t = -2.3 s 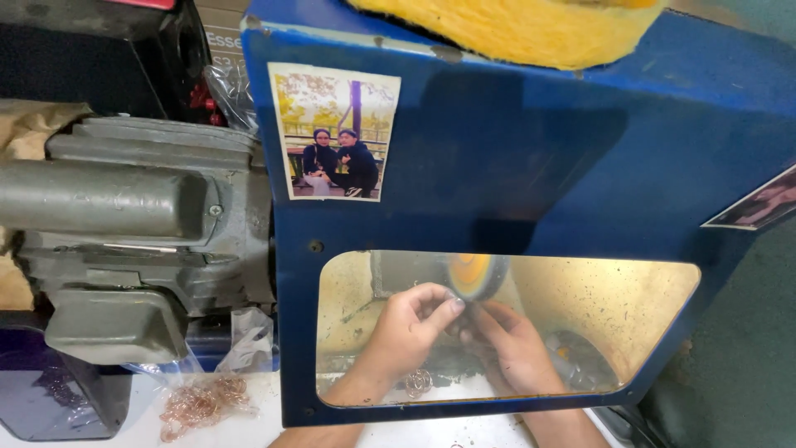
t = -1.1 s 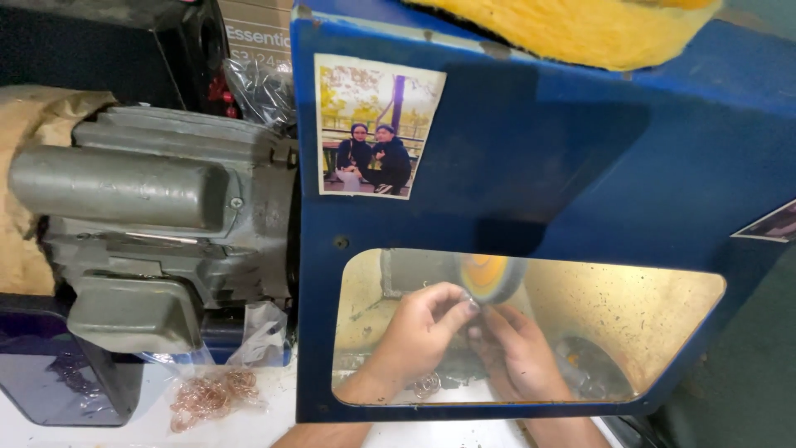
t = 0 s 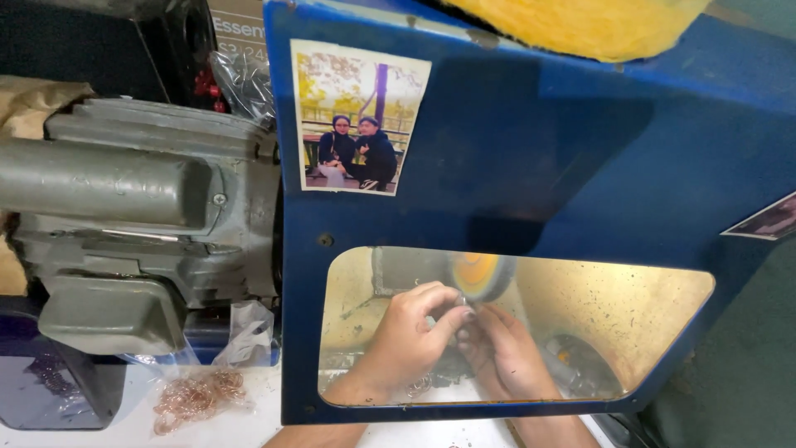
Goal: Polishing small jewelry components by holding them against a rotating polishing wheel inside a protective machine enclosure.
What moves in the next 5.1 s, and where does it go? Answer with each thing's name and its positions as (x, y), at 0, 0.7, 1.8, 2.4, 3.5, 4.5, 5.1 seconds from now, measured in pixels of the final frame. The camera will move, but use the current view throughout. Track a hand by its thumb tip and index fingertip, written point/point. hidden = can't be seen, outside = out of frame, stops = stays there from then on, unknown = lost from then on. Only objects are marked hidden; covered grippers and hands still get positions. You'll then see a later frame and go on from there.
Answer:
small metal ring: (465, 305) (478, 324) (470, 331) (464, 330) (465, 331) (463, 325) (468, 304)
left hand: (468, 309)/(468, 316) (478, 336)/(474, 332) (465, 335)/(467, 323) (456, 337)/(456, 338) (446, 339)/(453, 342) (455, 323)/(459, 330) (467, 301)/(469, 315)
right hand: (473, 308)/(463, 312) (483, 325)/(467, 327) (477, 337)/(477, 333) (471, 329)/(467, 324) (472, 327)/(468, 322) (471, 328)/(472, 316) (478, 311)/(467, 310)

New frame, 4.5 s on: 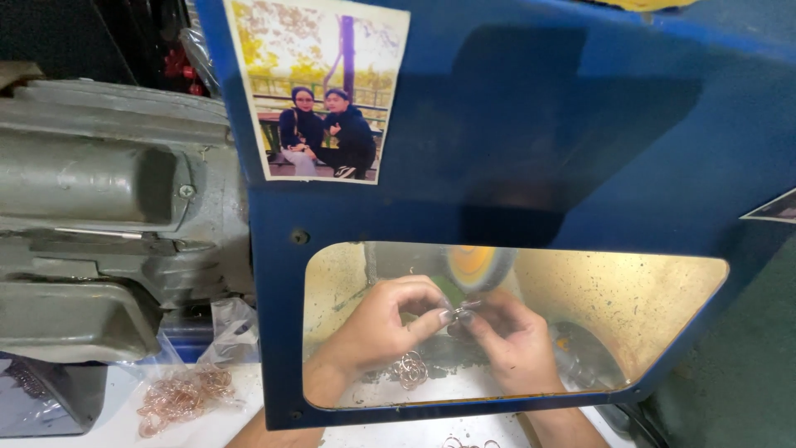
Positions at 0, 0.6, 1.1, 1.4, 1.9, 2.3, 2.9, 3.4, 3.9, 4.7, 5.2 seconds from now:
small metal ring: (458, 315) (463, 293) (460, 297) (453, 286) (456, 294) (457, 301) (460, 301) (455, 293) (455, 288) (458, 297) (472, 302)
left hand: (450, 314)/(453, 320) (461, 291)/(464, 305) (460, 302)/(460, 312) (455, 292)/(462, 299) (458, 294)/(463, 299) (453, 306)/(450, 308) (457, 304)/(453, 309) (455, 300)/(451, 302) (454, 285)/(455, 298) (454, 290)/(458, 309) (471, 300)/(468, 313)
right hand: (466, 317)/(467, 304) (473, 299)/(463, 299) (470, 308)/(459, 304) (464, 298)/(452, 294) (467, 298)/(452, 298) (464, 309)/(455, 301) (470, 310)/(461, 304) (462, 302)/(452, 301) (466, 297)/(455, 298) (465, 296)/(454, 302) (471, 315)/(469, 311)

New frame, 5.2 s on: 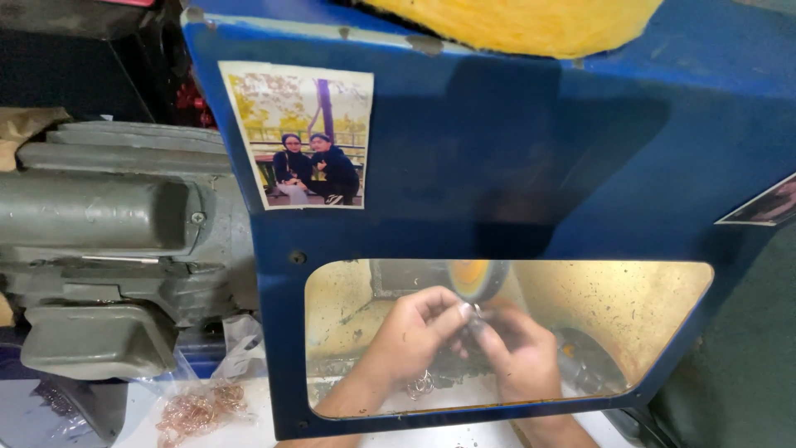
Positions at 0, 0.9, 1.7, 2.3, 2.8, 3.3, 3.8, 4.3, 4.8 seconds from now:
small metal ring: (475, 311) (471, 329) (461, 320) (464, 312) (473, 311) (465, 305) (461, 308) stops
left hand: (473, 310)/(471, 322) (468, 321)/(467, 324) (459, 325)/(453, 325) (459, 302)/(465, 308) (469, 308)/(471, 314) (459, 301)/(465, 302) (458, 313)/(459, 315) (453, 307)/(456, 312) (458, 302)/(458, 306)
right hand: (475, 325)/(473, 320) (471, 344)/(473, 339) (466, 330)/(472, 310) (471, 320)/(469, 313) (478, 322)/(475, 314) (475, 306)/(464, 301) (469, 314)/(463, 309) (463, 309)/(455, 314) (464, 303)/(454, 295)

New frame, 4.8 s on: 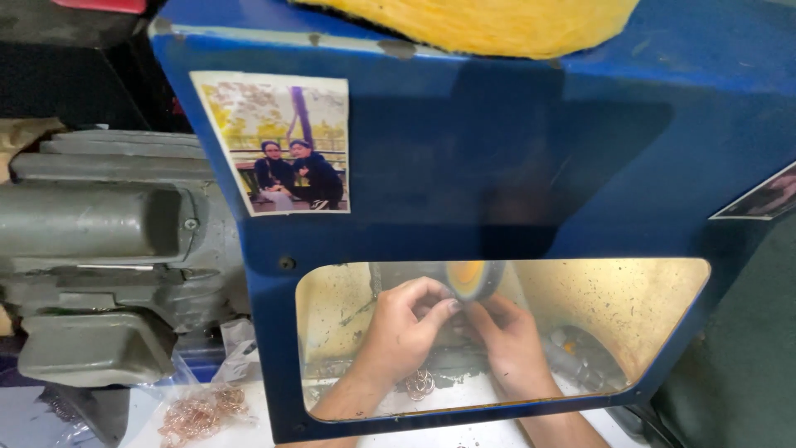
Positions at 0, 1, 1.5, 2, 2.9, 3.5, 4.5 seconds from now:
small metal ring: (458, 302) (458, 299) (457, 303) (457, 311) (459, 312) (457, 300) (458, 321)
left hand: (457, 301)/(458, 306) (456, 302)/(456, 309) (457, 302)/(458, 302) (448, 311)/(446, 292) (450, 313)/(452, 299) (453, 296)/(457, 301) (441, 309)/(450, 303)
right hand: (464, 302)/(454, 294) (466, 303)/(457, 310) (463, 308)/(456, 311) (465, 320)/(464, 313) (466, 320)/(464, 318) (468, 303)/(457, 300) (468, 325)/(466, 321)

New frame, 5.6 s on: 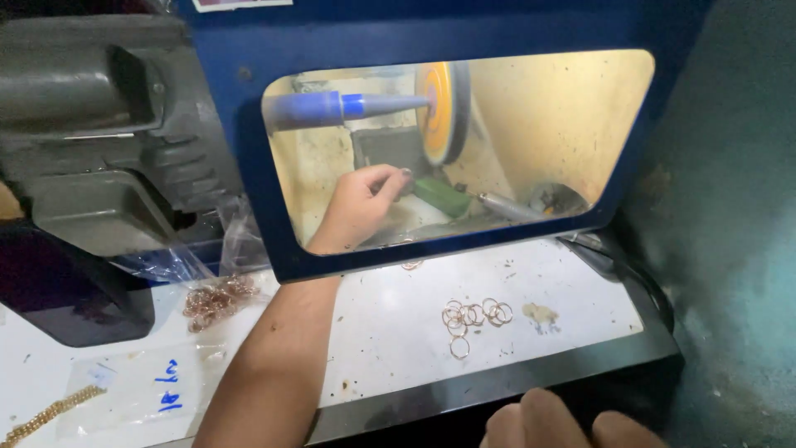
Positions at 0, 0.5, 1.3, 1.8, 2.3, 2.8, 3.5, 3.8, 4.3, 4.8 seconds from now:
left hand: (405, 177)/(412, 187) (409, 179)/(411, 192) (407, 180)/(409, 192) (407, 183)/(410, 194) (404, 180)/(409, 189) (404, 177)/(409, 187) (407, 184)/(411, 195) (407, 185)/(413, 194) (408, 187)/(414, 195) (432, 202)/(433, 196)

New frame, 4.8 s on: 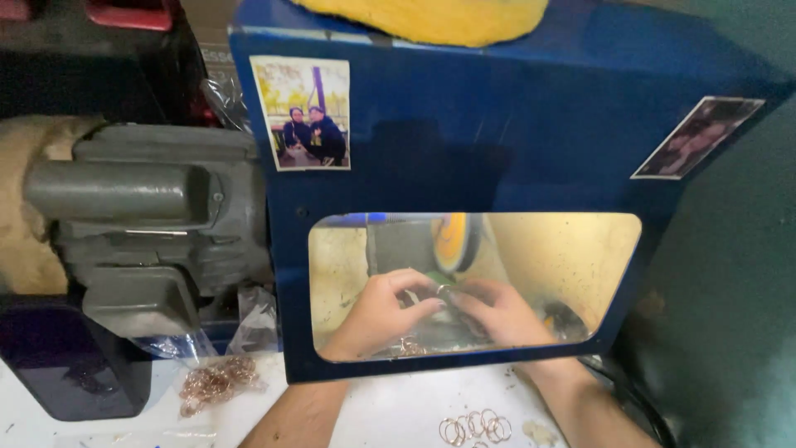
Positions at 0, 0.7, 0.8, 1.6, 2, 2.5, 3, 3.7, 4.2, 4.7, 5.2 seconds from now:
small metal ring: (442, 290) (446, 292) (449, 290) (442, 278) (437, 287) (424, 274) (424, 273) (426, 274) (443, 288) (454, 280) (451, 278)
green polishing compound bar: (443, 280) (443, 280) (443, 280) hidden hidden (447, 300) (444, 286) (439, 302) hidden hidden hidden
left hand: (440, 302)/(441, 296) (441, 292)/(441, 294) (446, 292)/(447, 297) (442, 269)/(448, 287) (437, 280)/(435, 297) (424, 280)/(422, 288) (425, 278)/(423, 282) (424, 277)/(430, 278) (439, 290)/(442, 293) (449, 278)/(454, 286) (448, 276)/(454, 285)
right hand: (450, 294)/(444, 302) (456, 299)/(448, 294) (458, 292)/(448, 293) (451, 283)/(443, 297) (449, 306)/(441, 290) (460, 319)/(439, 280) (449, 292)/(438, 281) (435, 312)/(435, 284) (449, 290)/(443, 285) (455, 283)/(441, 287) (455, 283)/(443, 289)

